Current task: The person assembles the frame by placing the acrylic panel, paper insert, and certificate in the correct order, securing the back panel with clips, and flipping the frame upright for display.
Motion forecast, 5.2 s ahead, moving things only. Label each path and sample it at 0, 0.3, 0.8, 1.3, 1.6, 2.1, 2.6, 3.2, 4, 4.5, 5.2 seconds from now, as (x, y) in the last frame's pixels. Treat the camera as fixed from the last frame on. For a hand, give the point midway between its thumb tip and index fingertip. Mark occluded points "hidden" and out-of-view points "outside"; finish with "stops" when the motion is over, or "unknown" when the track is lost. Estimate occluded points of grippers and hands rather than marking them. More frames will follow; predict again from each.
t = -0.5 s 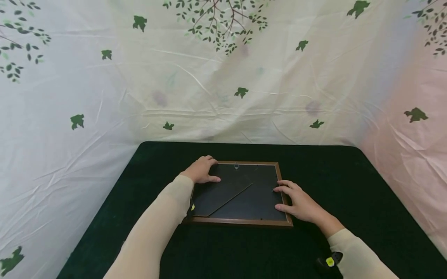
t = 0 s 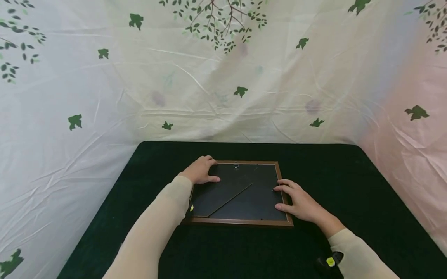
left hand: (220, 171) (219, 170) (195, 176) (200, 181) (201, 181) (201, 181) (202, 182) (202, 181) (201, 204) (201, 204) (213, 174)

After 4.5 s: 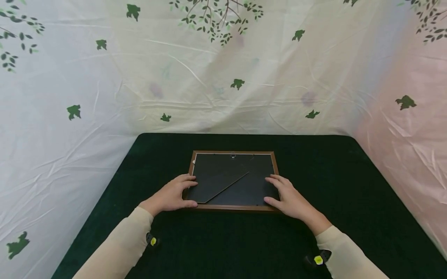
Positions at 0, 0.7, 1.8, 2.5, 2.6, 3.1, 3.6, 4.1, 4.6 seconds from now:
left hand: (199, 193) (210, 164) (217, 145) (187, 185) (189, 189) (191, 191) stops
right hand: (265, 188) (246, 178) (241, 166) stops

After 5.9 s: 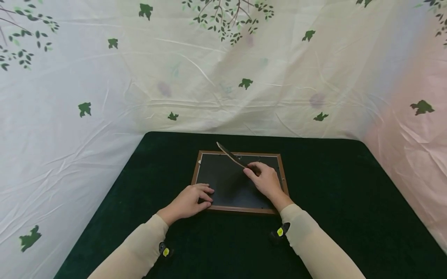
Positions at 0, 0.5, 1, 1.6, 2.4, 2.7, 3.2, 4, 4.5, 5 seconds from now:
left hand: (212, 204) (213, 202) (214, 197) (217, 191) (216, 194) (213, 197) (215, 196) (201, 173) (206, 187) (207, 195)
right hand: (246, 167) (246, 167) (247, 167) (247, 164) (247, 167) (245, 170) (247, 169) (244, 170) (239, 178) (246, 180)

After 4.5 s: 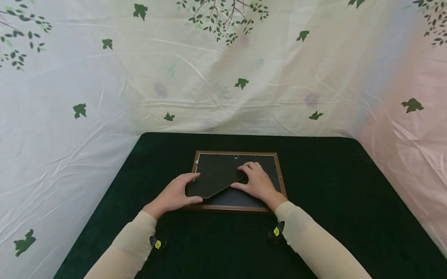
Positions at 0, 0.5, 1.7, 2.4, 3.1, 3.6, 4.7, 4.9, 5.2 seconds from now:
wooden picture frame: (235, 181) (236, 181) (238, 178) (242, 173) (257, 165) (263, 165) (264, 156) stops
left hand: (202, 186) (203, 193) (206, 183) (209, 182) (216, 174) (221, 177) (227, 169) stops
right hand: (235, 177) (242, 178) (272, 179) (278, 173) (298, 163) (300, 167) (301, 159) stops

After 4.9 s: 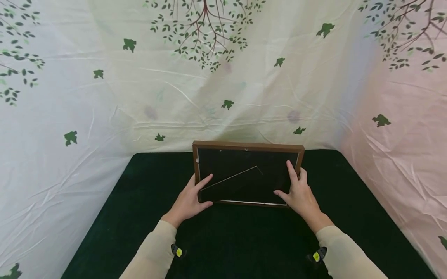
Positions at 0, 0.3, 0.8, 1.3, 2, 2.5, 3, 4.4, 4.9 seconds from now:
wooden picture frame: (247, 174) (246, 176) (246, 176) (247, 177) (249, 168) (249, 159) (246, 162) (245, 169) (244, 169)
left hand: (213, 188) (212, 189) (209, 190) (217, 189) (217, 187) (216, 183) (213, 187) (227, 148) (229, 147)
right hand: (282, 177) (285, 175) (290, 156) (291, 156) (295, 154) (287, 157) (281, 165) (283, 184) (281, 186)

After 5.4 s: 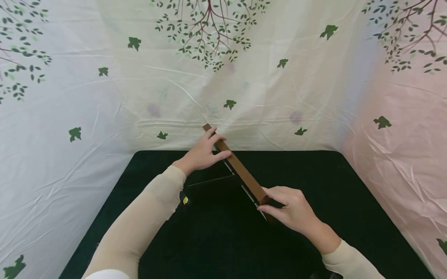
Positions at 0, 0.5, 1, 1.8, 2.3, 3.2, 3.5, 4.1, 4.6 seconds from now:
left hand: (229, 146) (228, 143) (241, 141) (231, 170) (240, 182) (220, 169) (209, 160) (202, 147) (198, 150)
right hand: (259, 200) (239, 206) (234, 202) (251, 172) (234, 160) (226, 156) (221, 152) (222, 147) (277, 140)

